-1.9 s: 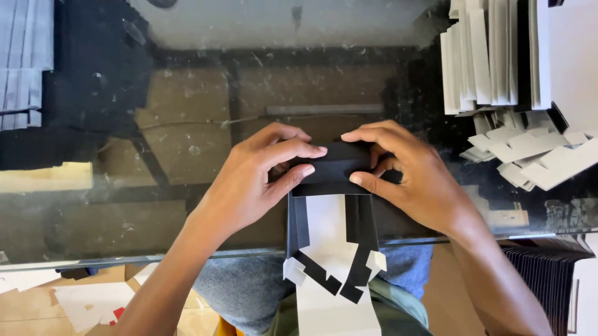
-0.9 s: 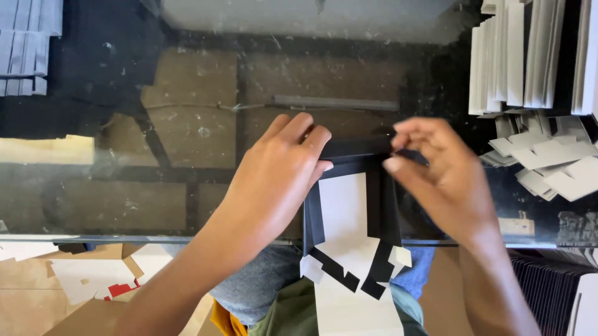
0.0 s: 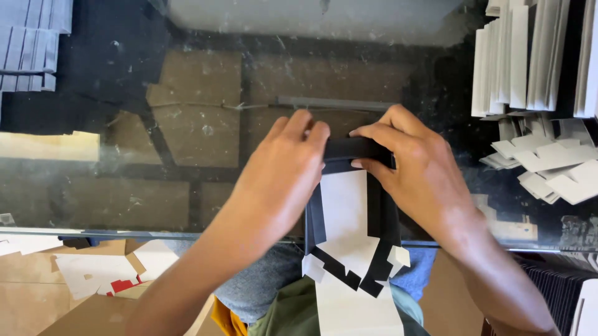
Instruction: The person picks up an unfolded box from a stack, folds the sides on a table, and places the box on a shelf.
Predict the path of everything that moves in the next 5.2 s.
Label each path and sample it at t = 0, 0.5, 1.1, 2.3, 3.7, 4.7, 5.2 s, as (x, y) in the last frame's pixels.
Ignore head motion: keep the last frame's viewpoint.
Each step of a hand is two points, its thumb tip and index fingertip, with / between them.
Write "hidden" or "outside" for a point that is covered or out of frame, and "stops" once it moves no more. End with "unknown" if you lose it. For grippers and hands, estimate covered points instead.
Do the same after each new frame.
black and white cardboard box: (348, 219) (351, 220) (357, 226) (355, 224) (353, 243) (361, 237) (325, 229)
left hand: (306, 169)/(320, 138) (308, 159)/(325, 142) (324, 165)/(339, 144) (331, 179)/(330, 151) (320, 177)/(338, 171) (321, 166)/(342, 170) (342, 156)/(355, 152)
right hand: (356, 163)/(354, 129) (345, 163)/(342, 131) (379, 164)/(359, 137) (370, 163)/(364, 130) (372, 183)/(359, 135) (431, 166)/(418, 146) (402, 179)/(406, 170)

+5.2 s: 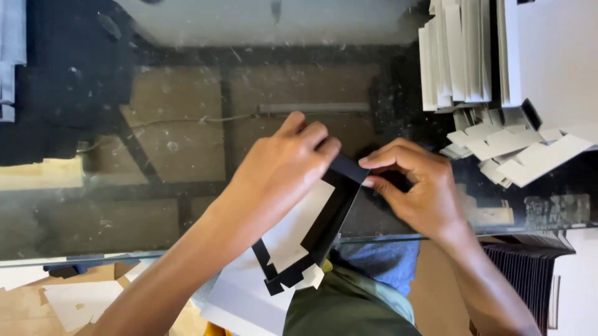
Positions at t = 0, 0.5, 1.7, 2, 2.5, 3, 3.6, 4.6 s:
black and white cardboard box: (294, 233) (274, 223) (273, 170) stops
left hand: (307, 160)/(318, 155) (339, 174)/(337, 171) (318, 229)/(304, 199) (296, 215)/(305, 205) (293, 200)/(301, 202) (290, 198)/(299, 198) (340, 232)/(306, 204) (327, 218)/(305, 204)
right hand: (363, 177)/(366, 168) (362, 201)/(347, 190) (336, 238)/(332, 204) (347, 227)/(328, 203) (345, 234)/(316, 197) (352, 237)/(338, 211) (332, 220)/(329, 210) (334, 202)/(328, 203)

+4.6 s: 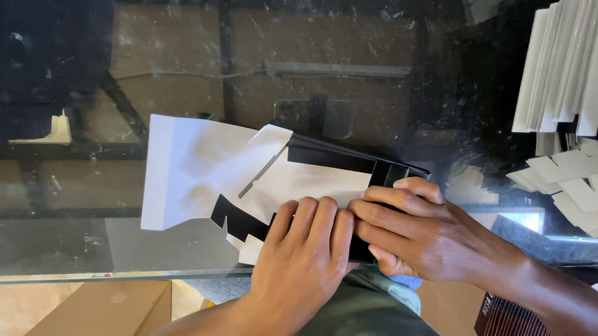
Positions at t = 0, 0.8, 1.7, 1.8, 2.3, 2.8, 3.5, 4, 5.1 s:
left hand: (358, 239)/(337, 229) (359, 251)/(338, 216) (337, 236)/(345, 229) (339, 238)/(346, 243) (336, 244)/(345, 243) (338, 240)/(352, 239) (351, 254)/(343, 241) (295, 232)/(274, 231) (372, 297)/(337, 223)
right hand: (378, 235)/(365, 228) (376, 242)/(357, 226) (367, 253)/(376, 237) (369, 256)/(381, 236) (377, 249)/(385, 239) (377, 251)/(386, 238) (378, 251)/(382, 239) (381, 252)/(384, 243) (380, 249)/(388, 243)

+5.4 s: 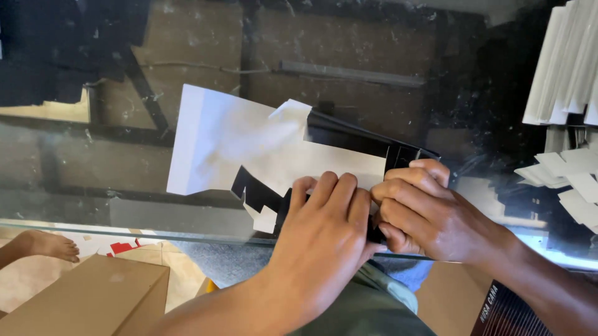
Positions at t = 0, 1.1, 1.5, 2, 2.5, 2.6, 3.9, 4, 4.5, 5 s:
black and white cardboard box: (313, 163) (308, 166) (308, 166) (304, 167) (310, 172) (311, 174) (400, 144) (393, 145) (395, 154) (401, 159)
left hand: (377, 249)/(356, 213) (354, 212)/(358, 222) (366, 229)/(357, 217) (373, 214)/(372, 187) (376, 247)/(375, 233) (390, 249)/(382, 227) (350, 270)/(366, 250) (353, 270)/(361, 248) (347, 259)/(361, 235) (344, 253)/(358, 228)
right hand: (385, 222)/(395, 222) (382, 228)/(369, 205) (386, 231)/(371, 193) (382, 236)/(381, 206) (380, 265)/(394, 189) (403, 269)/(405, 177) (411, 253)/(441, 229) (410, 252)/(438, 229) (409, 265)/(434, 239) (405, 261)/(416, 235)

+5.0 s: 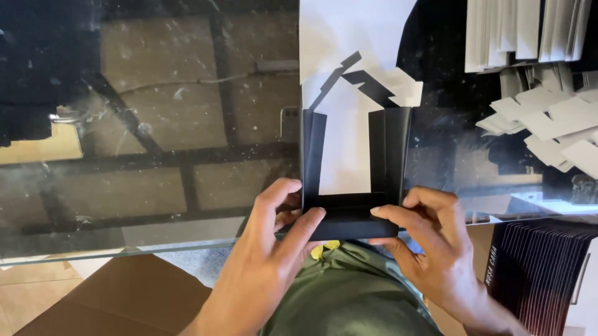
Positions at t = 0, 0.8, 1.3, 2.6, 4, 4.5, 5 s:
black and white cardboard box: (351, 135) (350, 135) (350, 136) (323, 149) (326, 151) (322, 153) (321, 153)
left hand: (311, 239)/(316, 212) (310, 217)/(325, 210) (355, 250)/(330, 207) (305, 170)/(300, 141) (300, 126)/(309, 127) (288, 148)/(312, 135) (302, 140)/(312, 138)
right hand: (375, 237)/(381, 209) (353, 220)/(350, 208) (361, 222)/(354, 210) (343, 164)/(357, 105) (337, 162)/(328, 120) (329, 162)/(329, 129) (328, 149)/(333, 121)

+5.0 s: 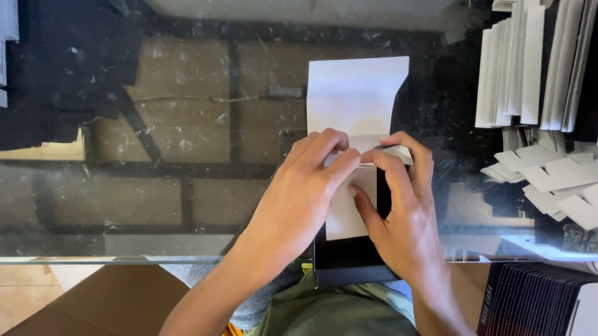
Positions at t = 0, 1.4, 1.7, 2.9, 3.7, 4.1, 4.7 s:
black and white cardboard box: (351, 187) (356, 186) (356, 185) (358, 190) (358, 189) (358, 193) (361, 201)
left hand: (334, 173)/(346, 173) (326, 159)/(325, 146) (329, 162)/(328, 146) (342, 162)/(347, 165) (313, 156)/(325, 145) (319, 159)/(321, 147) (324, 154)/(311, 165)
right hand: (356, 183)/(364, 160) (376, 165)/(367, 164) (377, 167)/(367, 164) (401, 154)/(391, 138) (384, 161)/(381, 165) (382, 165)/(377, 174) (391, 163)/(384, 158)

